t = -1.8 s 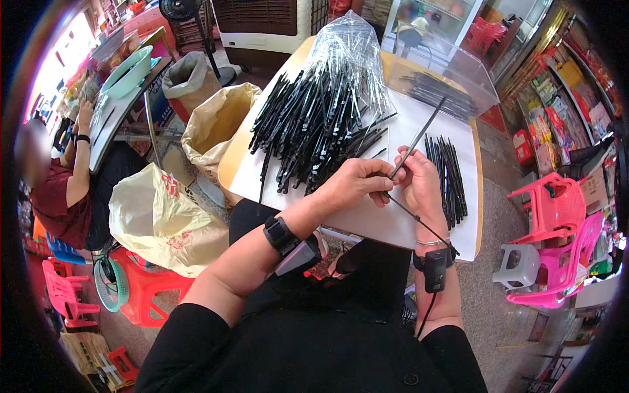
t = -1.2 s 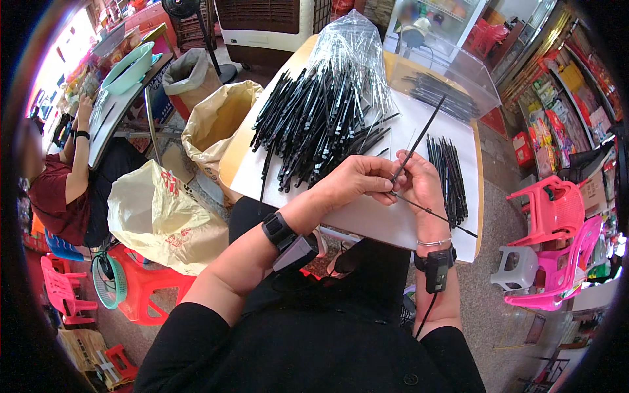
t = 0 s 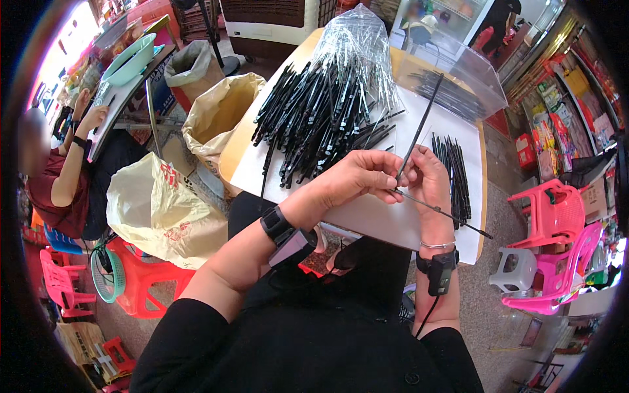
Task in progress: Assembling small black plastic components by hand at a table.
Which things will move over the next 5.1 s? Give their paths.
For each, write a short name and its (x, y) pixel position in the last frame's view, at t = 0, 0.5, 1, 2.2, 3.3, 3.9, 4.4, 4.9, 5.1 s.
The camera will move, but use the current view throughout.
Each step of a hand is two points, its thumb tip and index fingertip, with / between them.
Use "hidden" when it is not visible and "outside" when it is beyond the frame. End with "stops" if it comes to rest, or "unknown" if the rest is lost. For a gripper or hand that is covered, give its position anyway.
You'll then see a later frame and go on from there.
black hinged folding rib: (398, 181) (398, 182) (398, 183) (397, 182) (395, 177) (392, 175) (391, 172) (390, 166) (392, 165)
thin metal wire: hidden hidden (407, 147) hidden hidden (418, 147) (413, 150) (420, 156) (419, 152)
left hand: (395, 180)/(406, 168) (395, 183)/(407, 173) (395, 186)/(407, 176) (394, 184)/(403, 175) (396, 180)/(398, 175) (395, 177)/(396, 178) (391, 173)/(394, 170) (389, 170)/(392, 161) (390, 167)/(391, 162)

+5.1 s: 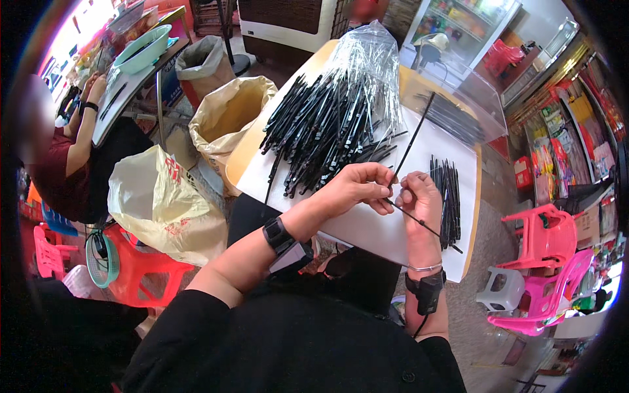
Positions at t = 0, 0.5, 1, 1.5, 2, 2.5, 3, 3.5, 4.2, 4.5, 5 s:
black hinged folding rib: (390, 186) (376, 181) (380, 201) (382, 201) (385, 202) (379, 196) (379, 181) (380, 180) (398, 177) (414, 183) (439, 203)
left hand: (388, 187)/(390, 182) (377, 164)/(374, 168) (392, 190)/(389, 193) (392, 193)/(391, 194) (396, 189)/(393, 190) (384, 184)/(380, 184) (381, 177)/(385, 177) (383, 179)/(386, 182) (386, 183)/(392, 183) (394, 203)/(400, 199) (392, 199)/(396, 196)
right hand: (411, 175)/(411, 176) (396, 197)/(404, 165) (410, 183)/(401, 179) (411, 179)/(405, 179) (406, 177)/(401, 173) (397, 176)/(392, 174) (397, 174)/(393, 172) (397, 174)/(395, 174) (406, 168)/(402, 173) (414, 181)/(419, 176) (423, 184)/(424, 177)

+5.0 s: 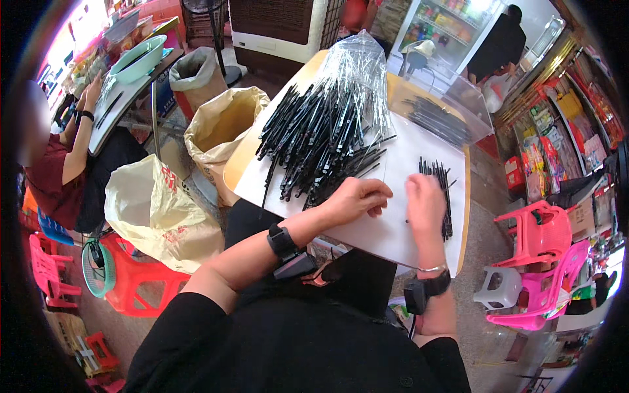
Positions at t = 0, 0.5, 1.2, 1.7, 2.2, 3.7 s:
black hinged folding rib: hidden (357, 200) (356, 196) (381, 161) (390, 164) (382, 186)
thin metal wire: hidden hidden (411, 183) (422, 169) (412, 160) (409, 163)
left hand: (384, 199)/(389, 196) (348, 189)/(350, 182) (339, 203)/(334, 199) (377, 178)/(374, 176) (378, 193)/(379, 187) (377, 188)/(381, 180)
right hand: (413, 185)/(415, 177) (383, 190)/(381, 184) (411, 203)/(414, 206) (410, 193)/(411, 182) (405, 166)/(404, 164) (402, 171)/(400, 172)

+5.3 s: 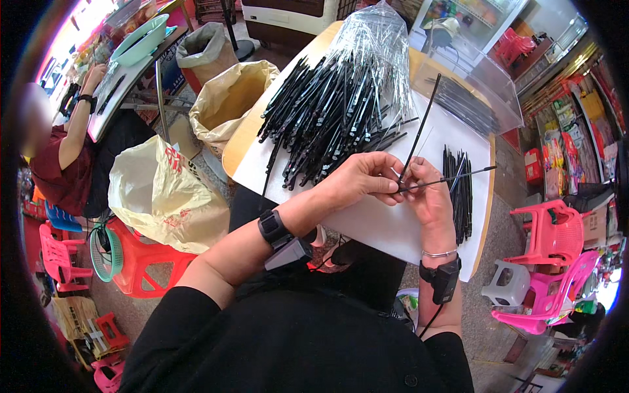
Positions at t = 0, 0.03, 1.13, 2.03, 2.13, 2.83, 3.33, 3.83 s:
black hinged folding rib: (401, 183) (401, 183) (390, 178) (390, 172) (390, 172) (394, 164) (402, 163) (447, 195)
thin metal wire: (420, 152) (420, 152) (439, 160) hidden hidden hidden hidden hidden
left hand: (395, 185)/(401, 172) (395, 185)/(401, 172) (394, 175)/(389, 175) (392, 171)/(389, 176) (392, 174)/(389, 177) (396, 171)/(398, 174) (401, 179)/(399, 179) (401, 193)/(402, 185)
right hand: (416, 164)/(412, 163) (416, 164)/(412, 163) (411, 170)/(411, 163) (420, 162)/(416, 154) (421, 162)/(416, 154) (409, 162)/(404, 155) (416, 155)/(413, 148) (451, 183)/(461, 182)

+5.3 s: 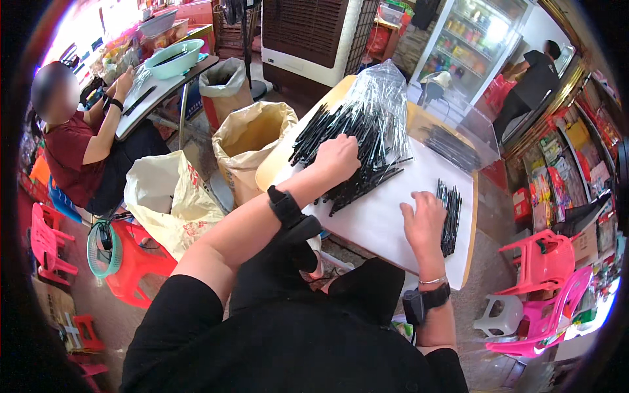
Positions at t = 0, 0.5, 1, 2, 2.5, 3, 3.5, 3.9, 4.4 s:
black hinged folding rib: hidden (298, 187) (378, 194) (374, 199) (378, 199) (397, 187) (394, 199) stops
thin metal wire: hidden hidden hidden hidden hidden (414, 180) (403, 195) (399, 201) (398, 202)
left hand: (349, 156)/(345, 151) (310, 178)/(312, 176) (352, 213)/(352, 205) (366, 205)/(368, 204) (373, 205)/(374, 204) (391, 200)/(392, 195) stops
right hand: (409, 207)/(420, 196) (384, 205)/(387, 202) (376, 194)/(380, 187) (391, 173)/(392, 181) (398, 182)/(401, 190) (414, 182)/(414, 179) stops

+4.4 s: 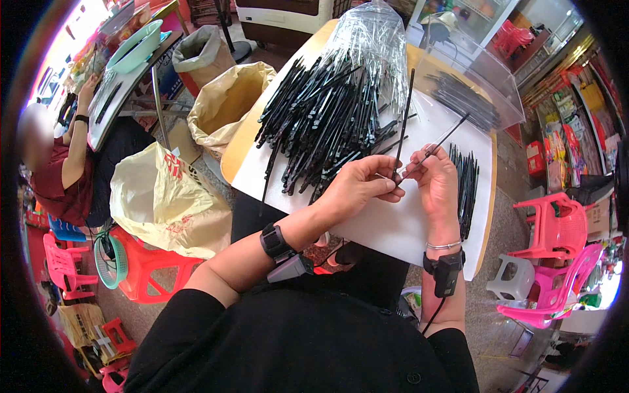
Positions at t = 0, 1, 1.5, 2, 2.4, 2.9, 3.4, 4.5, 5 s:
black hinged folding rib: (398, 175) (395, 168) (399, 175) (398, 178) (398, 180) (399, 183) (401, 184) stops
thin metal wire: (401, 177) (419, 169) (428, 165) (424, 158) (427, 154) (426, 155) (421, 154) hidden (415, 157)
right hand: (425, 155)/(423, 150) (466, 171)/(461, 164) (437, 157)/(434, 153) (422, 160)/(419, 155) (423, 160)/(419, 157) (422, 159)/(419, 157) (417, 162)/(412, 158) unknown

